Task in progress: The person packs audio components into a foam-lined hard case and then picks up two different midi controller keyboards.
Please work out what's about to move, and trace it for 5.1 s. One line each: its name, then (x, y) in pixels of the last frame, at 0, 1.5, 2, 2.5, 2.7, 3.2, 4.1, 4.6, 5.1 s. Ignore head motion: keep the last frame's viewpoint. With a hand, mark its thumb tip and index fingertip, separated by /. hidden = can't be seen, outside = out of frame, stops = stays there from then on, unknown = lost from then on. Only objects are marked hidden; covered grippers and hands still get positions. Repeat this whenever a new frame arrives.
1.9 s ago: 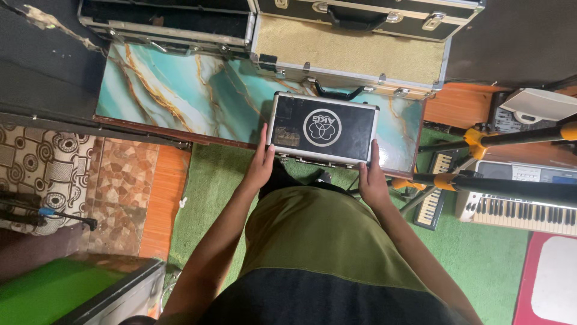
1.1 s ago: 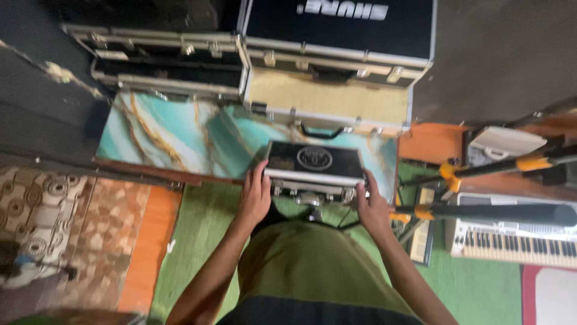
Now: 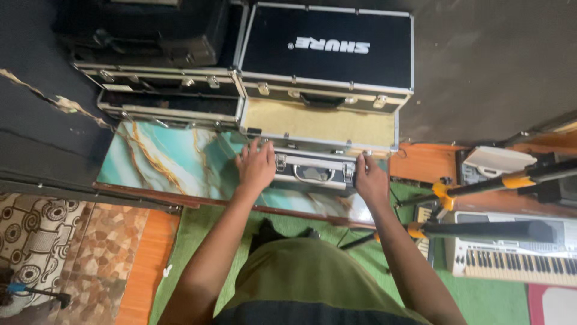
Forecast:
left hand: (272, 150)/(271, 144) (341, 168)/(346, 151) (341, 167)/(345, 153) (271, 163)/(273, 139) (269, 166)/(271, 140) (273, 169)/(275, 145) (282, 165)/(280, 145) (275, 152)/(277, 145) (272, 152)/(272, 149)
right hand: (361, 156)/(364, 156) (354, 161)/(360, 156) (347, 174)/(359, 156) (337, 176)/(334, 154) (306, 172)/(310, 147) (282, 171)/(288, 148) (277, 168)/(288, 146) (307, 161)/(318, 147) (353, 162)/(365, 157)

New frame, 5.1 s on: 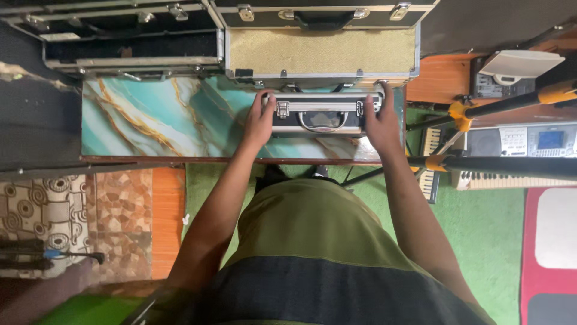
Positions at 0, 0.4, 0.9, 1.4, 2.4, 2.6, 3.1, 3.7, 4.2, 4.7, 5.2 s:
small black and silver AKG case: (322, 113) (323, 132) (326, 129) (347, 85) outside outside outside outside stops
left hand: (271, 99)/(269, 93) (267, 100)/(279, 108) (269, 135)/(266, 110) (251, 113)/(236, 49) outside outside outside outside (271, 124)/(248, 70) (265, 120)/(251, 70) (270, 113)/(255, 59)
right hand: (369, 99)/(382, 90) (386, 103)/(370, 108) (387, 128)/(386, 109) (448, 104)/(453, 46) outside outside outside outside (417, 122)/(453, 69) (438, 116)/(471, 70) (434, 99)/(467, 58)

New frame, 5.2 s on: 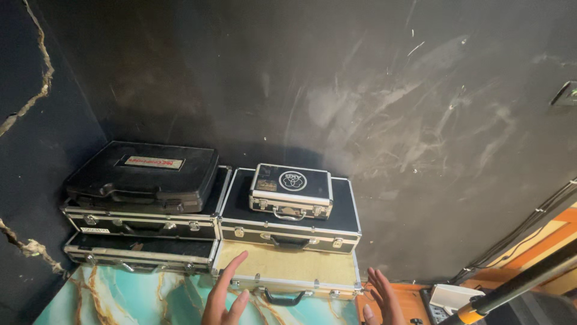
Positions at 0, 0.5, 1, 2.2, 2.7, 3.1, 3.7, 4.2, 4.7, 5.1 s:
left hand: (244, 293)/(242, 256) (236, 264)/(242, 233) (237, 261)/(261, 242) outside outside outside outside outside unknown
right hand: (369, 305)/(380, 275) (353, 294)/(370, 269) outside unknown

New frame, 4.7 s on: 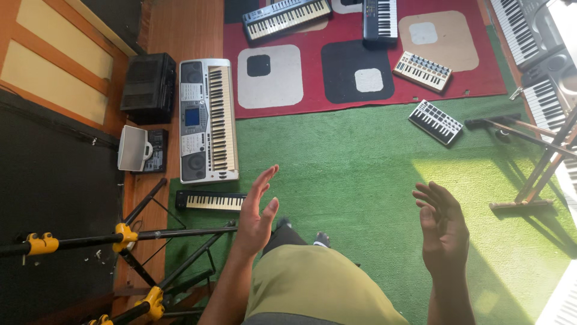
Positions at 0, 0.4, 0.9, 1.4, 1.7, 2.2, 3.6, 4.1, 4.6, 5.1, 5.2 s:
left hand: (277, 199)/(272, 168) (278, 127)/(275, 103) (257, 39)/(257, 20) outside outside outside outside outside outside outside outside
right hand: (425, 208)/(430, 184) (405, 138)/(413, 117) (374, 65)/(384, 50) (386, 13)/outside outside outside outside outside outside outside outside

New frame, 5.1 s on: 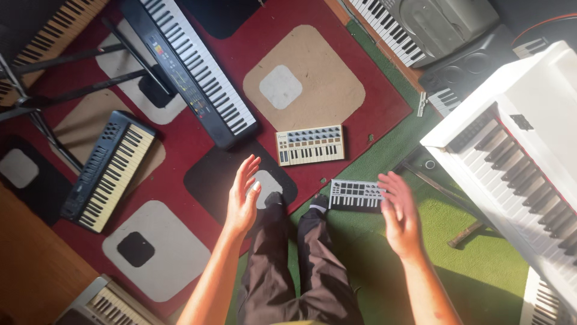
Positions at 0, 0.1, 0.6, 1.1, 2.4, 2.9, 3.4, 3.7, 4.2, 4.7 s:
cream and orange Arturia MIDI keyboard: (310, 145) (310, 145) (310, 145) (313, 146) (306, 182) (343, 201) (406, 286) (422, 296) outside outside
left hand: (260, 187)/(252, 158) (270, 182)/(264, 158) (288, 165)/(281, 156) (284, 153)/(276, 150) (258, 179)/(256, 177) (249, 211)/(247, 193) (278, 297)/(262, 245) (294, 302)/(291, 249) (323, 290)/(333, 222) (335, 304)/(355, 249)
right hand: (384, 201)/(392, 175) (375, 190)/(383, 167) (348, 160)/(350, 153) (343, 146)/(342, 146) (356, 186)/(357, 182) (439, 219)/(440, 199) (550, 321)/(545, 283) outside outside outside

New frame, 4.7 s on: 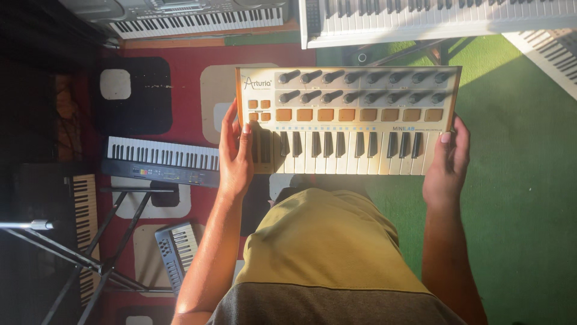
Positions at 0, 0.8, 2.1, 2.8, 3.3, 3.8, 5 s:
cream and orange Arturia MIDI keyboard: (347, 120) (408, 89) outside outside outside outside outside
left hand: (246, 125)/(235, 100) (318, 90)/(304, 65) outside outside outside outside outside
right hand: (446, 133)/(451, 115) (496, 108)/(506, 92) outside outside outside outside outside

